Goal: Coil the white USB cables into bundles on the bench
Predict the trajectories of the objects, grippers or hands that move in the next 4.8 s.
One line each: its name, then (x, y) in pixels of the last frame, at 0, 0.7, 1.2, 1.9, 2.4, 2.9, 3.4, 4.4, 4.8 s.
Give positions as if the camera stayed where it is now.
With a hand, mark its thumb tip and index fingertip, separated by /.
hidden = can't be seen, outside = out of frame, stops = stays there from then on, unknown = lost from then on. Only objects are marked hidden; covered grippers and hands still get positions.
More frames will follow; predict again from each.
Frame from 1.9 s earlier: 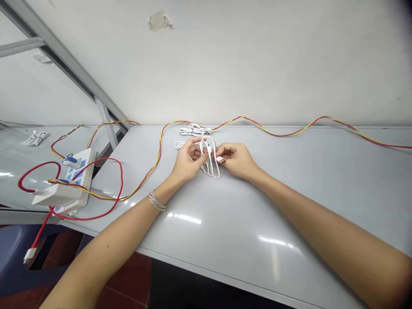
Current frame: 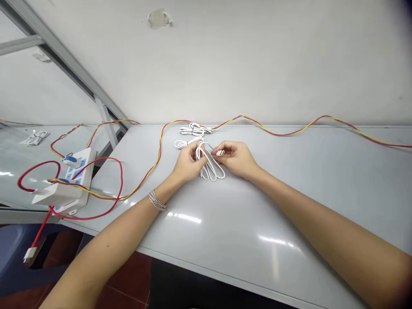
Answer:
white USB cable: (210, 162) (207, 160) (206, 158) (205, 161) (201, 153) (203, 152) (206, 153) (206, 152) (197, 149)
left hand: (209, 159)/(205, 156) (207, 153)/(201, 149) (211, 153)/(202, 145) (214, 155)/(210, 148) (206, 145)/(201, 138) (206, 145)/(206, 136) (213, 149)/(210, 137) (216, 152)/(216, 142) (209, 145)/(209, 145)
right hand: (213, 158)/(214, 156) (211, 156)/(215, 152) (212, 155)/(215, 151) (211, 154)/(216, 151) (214, 149)/(221, 149) (208, 154)/(213, 156) (209, 156)/(213, 160) (207, 159)/(224, 167) (200, 178)/(202, 165)

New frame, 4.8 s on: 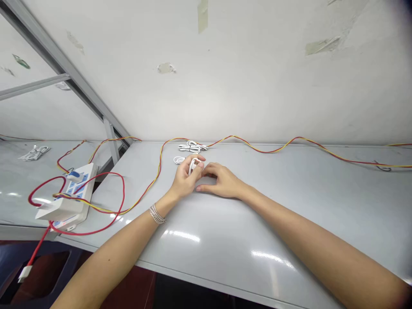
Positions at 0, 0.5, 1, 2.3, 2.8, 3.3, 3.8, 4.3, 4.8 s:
white USB cable: (194, 166) (199, 177) (203, 176) (198, 180) (200, 176) (201, 177) (200, 176) (201, 172) (206, 172)
left hand: (204, 163)/(204, 162) (204, 169)/(206, 179) (217, 176)/(213, 180) (217, 176)/(206, 188) (212, 170)/(211, 171) (212, 172)/(219, 168) (202, 172)/(213, 168) (210, 168)/(208, 169) (215, 179)/(210, 180)
right hand: (197, 191)/(198, 180) (197, 198)/(197, 184) (201, 188)/(199, 184) (203, 186)/(201, 188) (202, 182)/(200, 184) (203, 186)/(194, 181) (202, 182)/(202, 186) (205, 178)/(204, 179) (207, 181)/(205, 185)

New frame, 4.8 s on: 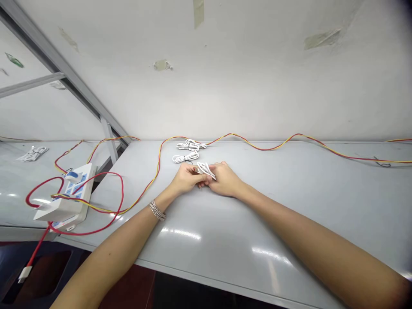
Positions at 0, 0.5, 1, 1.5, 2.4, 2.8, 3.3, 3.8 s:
white USB cable: (205, 170) (202, 163) (215, 153) (209, 157) (202, 163) (193, 160) (193, 154) (204, 161)
black twist tie: hidden hidden (190, 162) hidden hidden (202, 163) (208, 155) (200, 166)
left hand: (214, 177)/(209, 178) (208, 166)/(206, 162) (190, 164)/(190, 166) (205, 169)/(209, 167) (207, 164)/(204, 169) (198, 155)/(198, 164) (198, 154)/(197, 162) (208, 165)/(207, 167)
right hand: (206, 179)/(204, 183) (204, 172)/(208, 182) (209, 160)/(221, 169) (206, 166)/(210, 175) (194, 186)/(209, 185) (206, 171)/(202, 163) (211, 160)/(210, 163) (205, 171)/(204, 173)

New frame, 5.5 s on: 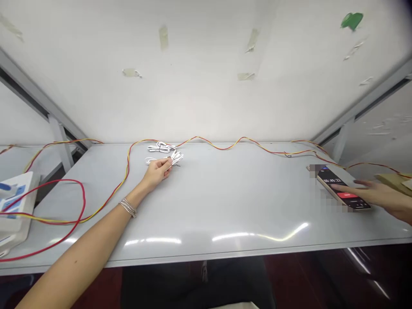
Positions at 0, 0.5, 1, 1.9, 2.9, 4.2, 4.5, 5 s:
white USB cable: (174, 159) (175, 161) (174, 160) (174, 158) (174, 163) (181, 164) (178, 164) (180, 169)
smartphone: hidden (339, 187) hidden hidden hidden (298, 165) stops

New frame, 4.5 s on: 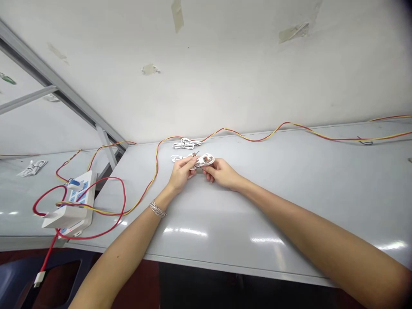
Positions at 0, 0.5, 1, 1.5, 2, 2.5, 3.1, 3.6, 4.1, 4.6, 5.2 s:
white USB cable: (204, 161) (206, 166) (208, 171) (205, 171) (204, 164) (205, 164) (205, 163) stops
left hand: (198, 158)/(203, 162) (200, 164)/(203, 168) (202, 167)/(197, 172) (203, 168)/(201, 168) (201, 163)/(199, 157) (202, 164)/(200, 162) (199, 161)/(200, 161) (201, 158)/(202, 159) (202, 159)/(201, 160) (205, 163)/(201, 162) (197, 158)/(197, 159)
right hand: (198, 168)/(204, 172) (202, 166)/(205, 170) (203, 161)/(208, 169) (200, 163)/(202, 163) (200, 161)/(201, 161) (201, 162)/(202, 165) (201, 162)/(199, 164) (202, 159)/(202, 161) (203, 156)/(205, 155) (201, 159)/(205, 153) (201, 167)/(200, 159)

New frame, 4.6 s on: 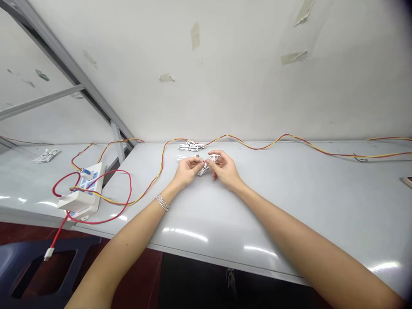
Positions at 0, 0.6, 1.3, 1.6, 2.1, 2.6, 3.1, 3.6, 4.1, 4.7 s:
left hand: (207, 164)/(204, 164) (200, 160)/(200, 160) (205, 160)/(204, 161) (202, 162)/(202, 162) (204, 162)/(202, 163) (202, 161)/(201, 162) (203, 163)/(201, 165) (209, 164)/(205, 168) (203, 160)/(200, 161) (206, 161)/(204, 164)
right hand: (205, 160)/(208, 155) (204, 167)/(203, 160) (201, 170)/(201, 172) (202, 166)/(203, 169) (202, 168)/(206, 162) (206, 161)/(211, 158) (205, 171)/(209, 155) (211, 168)/(206, 168) (203, 164)/(205, 166) (202, 168)/(203, 163)

